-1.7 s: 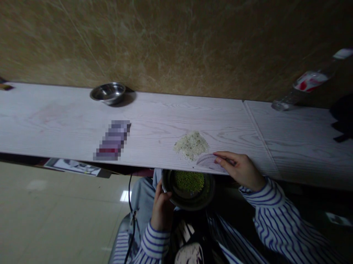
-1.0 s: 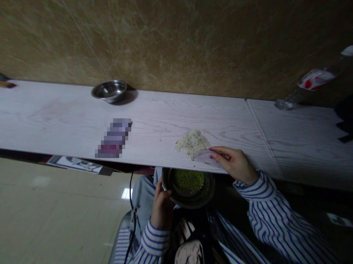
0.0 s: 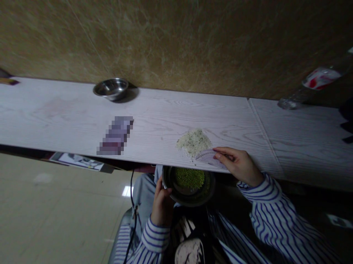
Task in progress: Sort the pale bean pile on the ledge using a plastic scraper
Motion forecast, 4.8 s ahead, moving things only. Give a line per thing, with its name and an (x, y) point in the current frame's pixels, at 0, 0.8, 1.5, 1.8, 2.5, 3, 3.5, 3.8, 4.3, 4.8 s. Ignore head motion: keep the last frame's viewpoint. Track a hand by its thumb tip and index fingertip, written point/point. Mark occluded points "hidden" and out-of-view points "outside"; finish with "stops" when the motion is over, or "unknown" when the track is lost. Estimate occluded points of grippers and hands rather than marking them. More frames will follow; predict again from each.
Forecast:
clear plastic scraper: (209, 157) (207, 157) (202, 156) (204, 157) (207, 156) (204, 148) (198, 155) (200, 148) (201, 148) (199, 143)
steel bowl of green beans: (189, 183) (189, 183) (189, 184) (189, 184) (188, 184) (188, 186) (190, 195) (192, 195) (191, 191) (190, 189)
left hand: (171, 187)/(167, 173) (170, 187)/(167, 171) (171, 188)/(168, 174) (170, 188)/(167, 174) (170, 188)/(167, 173) (169, 190)/(167, 175) (169, 204)/(166, 184) (173, 202)/(170, 184) (172, 197)/(169, 180) (170, 193)/(168, 177)
right hand: (215, 155)/(210, 151) (212, 155)/(207, 151) (210, 154)/(203, 149) (210, 155)/(204, 151) (213, 153)/(207, 149) (210, 146)/(204, 141) (204, 153)/(198, 148) (207, 145)/(200, 140) (207, 146)/(200, 142) (206, 142)/(200, 138)

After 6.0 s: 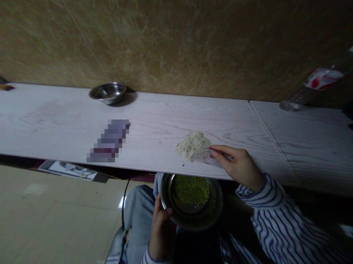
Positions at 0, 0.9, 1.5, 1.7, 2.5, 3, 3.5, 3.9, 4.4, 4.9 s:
clear plastic scraper: (205, 156) (207, 160) (200, 164) (202, 161) (199, 163) (200, 156) (197, 155) (207, 147) (202, 147) (203, 153)
right hand: (213, 152)/(207, 148) (215, 157)/(209, 152) (209, 160)/(200, 156) (210, 157)/(203, 153) (206, 158)/(199, 154) (208, 152)/(201, 148) (203, 152)/(197, 148) (214, 144)/(208, 138) (208, 145)/(202, 140) (210, 150)/(203, 146)

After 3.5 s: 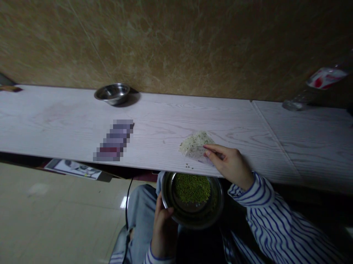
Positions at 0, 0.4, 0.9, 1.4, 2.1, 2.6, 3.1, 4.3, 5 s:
clear plastic scraper: (200, 154) (210, 146) (205, 147) (207, 153) (207, 157) (204, 159) (199, 158) (201, 156) (202, 155)
right hand: (206, 151)/(200, 147) (217, 143)/(211, 138) (212, 144)/(205, 139) (214, 149)/(206, 145) (215, 153)/(208, 150) (212, 154)/(204, 151) (206, 153)/(199, 150) (209, 151)/(202, 148) (210, 152)/(203, 147)

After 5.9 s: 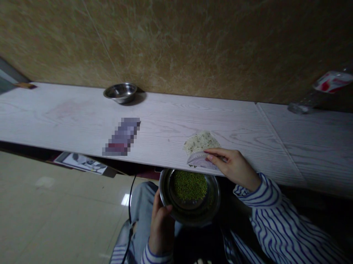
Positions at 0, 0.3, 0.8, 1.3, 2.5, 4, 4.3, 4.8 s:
clear plastic scraper: (201, 160) (200, 161) (212, 160) (229, 160) (237, 138) (202, 135) (198, 150) (206, 139)
steel bowl of green beans: (190, 194) (189, 196) (183, 200) (191, 206) (201, 201) (198, 195) stops
pile of pale grains mixed with green beans: (201, 142) (201, 142) (201, 142) (201, 142) (201, 142) (201, 136) stops
left hand: (170, 202)/(167, 184) (170, 204)/(166, 184) (167, 210)/(164, 193) (168, 214)/(167, 194) (179, 207)/(176, 187) (178, 198)/(174, 187) (178, 198)/(173, 187) (180, 196)/(176, 185)
right hand: (208, 155)/(201, 152) (206, 157)/(200, 153) (220, 156)/(213, 152) (232, 156)/(227, 150) (242, 137)/(238, 131) (210, 134)/(203, 129) (205, 150)/(198, 145) (213, 138)/(205, 134)

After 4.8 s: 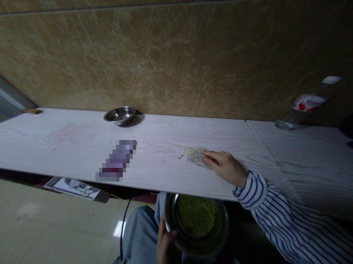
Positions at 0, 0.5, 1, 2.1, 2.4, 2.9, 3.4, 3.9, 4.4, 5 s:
clear plastic scraper: (199, 160) (204, 141) (199, 147) (202, 164) (201, 171) (204, 173) (209, 177) (212, 183) stops
pile of pale grains mixed with green beans: (197, 155) (202, 158) (201, 158) (196, 162) stops
left hand: (174, 226)/(170, 212) (174, 228)/(169, 214) (174, 227)/(169, 214) (173, 234)/(169, 212) stops
right hand: (205, 159)/(198, 155) (208, 138)/(203, 133) (203, 144)/(197, 140) (208, 161)/(202, 156) (208, 168)/(200, 163) (212, 171)/(204, 166) (216, 175)/(209, 170) (219, 180)/(212, 175) (216, 177)/(208, 172) (217, 181)/(209, 175)

